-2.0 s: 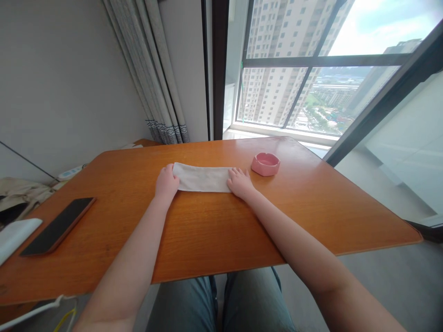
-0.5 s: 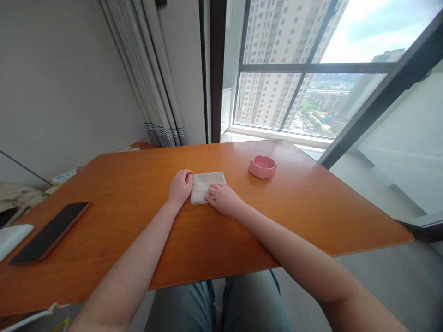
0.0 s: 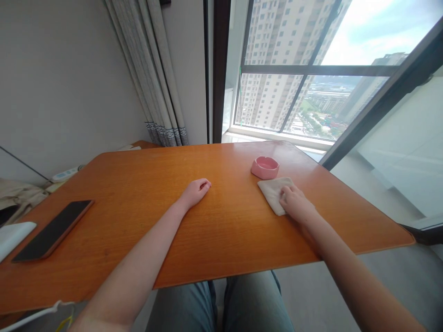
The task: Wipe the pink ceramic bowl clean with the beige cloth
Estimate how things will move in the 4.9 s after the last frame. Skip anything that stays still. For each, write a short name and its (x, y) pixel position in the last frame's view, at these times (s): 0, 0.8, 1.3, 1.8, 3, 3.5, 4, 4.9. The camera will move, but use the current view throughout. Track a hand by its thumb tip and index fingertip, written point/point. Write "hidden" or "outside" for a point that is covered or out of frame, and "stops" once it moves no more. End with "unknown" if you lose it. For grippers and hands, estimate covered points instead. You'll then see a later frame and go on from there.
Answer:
pink ceramic bowl: (265, 168) (265, 168) (265, 168) hidden (151, 167) (137, 176) stops
beige cloth: (278, 195) (292, 196) (292, 196) (292, 196) (292, 196) (292, 196) (285, 198) (122, 213)
left hand: (210, 185)/(211, 189) (209, 194)/(212, 190) (212, 192)/(213, 192) (213, 192)/(213, 192) (165, 176)/(159, 172) (151, 180)/(146, 177) (161, 171)/(152, 160) (151, 213)/(146, 219)
right hand: (282, 198)/(280, 195) (208, 189)/(201, 183) (217, 181)/(214, 170) unknown

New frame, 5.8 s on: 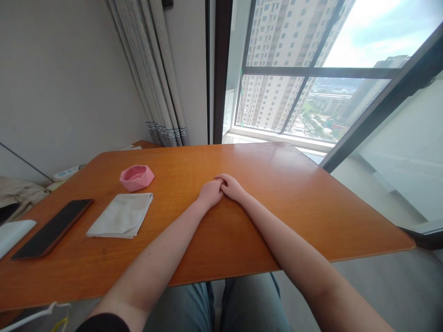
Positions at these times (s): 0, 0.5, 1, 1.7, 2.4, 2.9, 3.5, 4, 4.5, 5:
pink ceramic bowl: (137, 178) (137, 178) (134, 177) (193, 168) (215, 180) (216, 184) (216, 184) (216, 184) (216, 184) (212, 174)
beige cloth: (121, 215) (121, 215) (121, 215) (121, 215) (121, 215) (121, 215) (125, 214) (215, 166) (246, 153) (219, 176)
left hand: (221, 189)/(224, 185) (221, 191)/(225, 187) (161, 174)/(151, 168) (200, 177)/(198, 174) (218, 191)/(220, 188) (187, 182)/(189, 170) (119, 213)/(111, 214) (203, 166)/(205, 161) (202, 174)/(201, 175) (204, 172)/(201, 166)
right hand: (222, 186)/(214, 179) (221, 187)/(212, 183) (216, 188)/(211, 181) (236, 167)/(228, 165) (224, 175)/(222, 171) (226, 177)/(221, 172) (234, 167)/(227, 167) (239, 159)/(220, 165) (239, 162)/(234, 162) (212, 187)/(211, 182)

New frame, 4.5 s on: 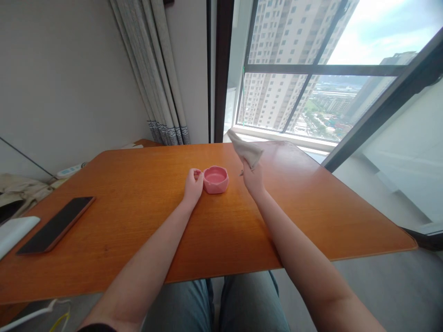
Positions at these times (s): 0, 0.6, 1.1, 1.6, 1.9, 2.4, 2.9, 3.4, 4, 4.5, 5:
pink ceramic bowl: (216, 180) (211, 172) (207, 169) (205, 168) (207, 167) (208, 167) stops
beige cloth: (246, 150) (219, 174) (214, 174) (212, 176) (215, 174) (215, 177) stops
left hand: (202, 172)/(201, 172) (204, 170)/(201, 164) (199, 167)/(197, 158) (201, 173)/(191, 161) (206, 172)/(191, 157) (205, 175)/(199, 160) (207, 173)/(200, 169) (210, 173)/(203, 170) (208, 174)/(199, 164) (209, 175)/(197, 158) (211, 174)/(193, 157)
right hand: (239, 160)/(234, 160) (212, 185)/(211, 180) (214, 183)/(214, 186) (211, 183)/(211, 186) (212, 180)/(212, 183) (212, 181)/(211, 183) (213, 180)/(212, 182) stops

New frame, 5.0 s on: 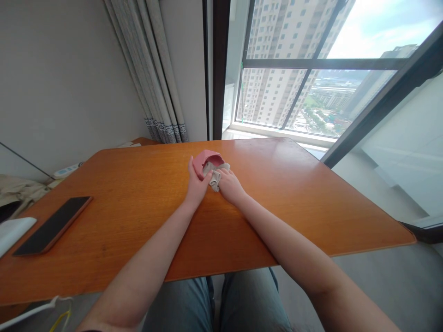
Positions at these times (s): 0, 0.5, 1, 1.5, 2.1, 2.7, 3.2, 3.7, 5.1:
pink ceramic bowl: (207, 163) (207, 165) (205, 166) (204, 167) (205, 167) (207, 174) (199, 170) (209, 173) (203, 173)
beige cloth: (216, 175) (215, 176) (213, 177) (211, 177) (212, 178) (240, 155) (213, 168) (220, 165) (211, 171)
left hand: (210, 172)/(191, 155) (207, 171)/(190, 157) (203, 170)/(195, 159) (200, 169)/(197, 160) (201, 169)/(200, 170) (199, 167)/(200, 167) (195, 165)/(193, 163) (205, 165)/(209, 164) (204, 168)/(202, 159)
right hand: (215, 181)/(211, 180) (216, 181)/(214, 182) (214, 181)/(211, 181) (212, 183)/(210, 184) (214, 181)/(212, 183) (230, 165)/(226, 159) (215, 181)/(208, 177) (221, 172)/(216, 171) (209, 181)/(206, 167)

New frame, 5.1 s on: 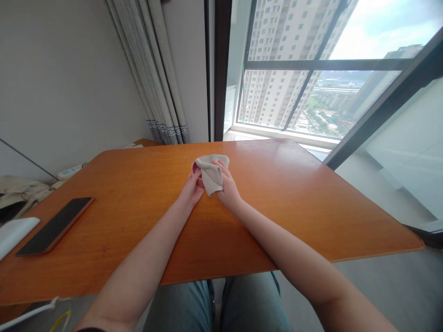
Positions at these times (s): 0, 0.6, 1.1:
pink ceramic bowl: (204, 174) (211, 181) (207, 168)
right hand: (210, 183)/(207, 168) (221, 177)/(217, 166) (211, 182)/(211, 170)

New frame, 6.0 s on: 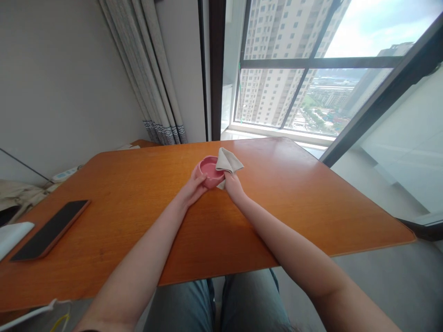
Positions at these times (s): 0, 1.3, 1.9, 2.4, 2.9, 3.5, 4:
pink ceramic bowl: (210, 172) (208, 176) (211, 178) (214, 179) (207, 174) (201, 172) (182, 167)
beige cloth: hidden (224, 166) (229, 170) (229, 167) (228, 169) (222, 177) (212, 181)
left hand: (207, 171)/(207, 161) (197, 168)/(205, 166) (201, 170)/(203, 168) (204, 173)/(205, 171) (198, 172)/(197, 172) (194, 171)/(193, 169) (174, 170)/(176, 164)

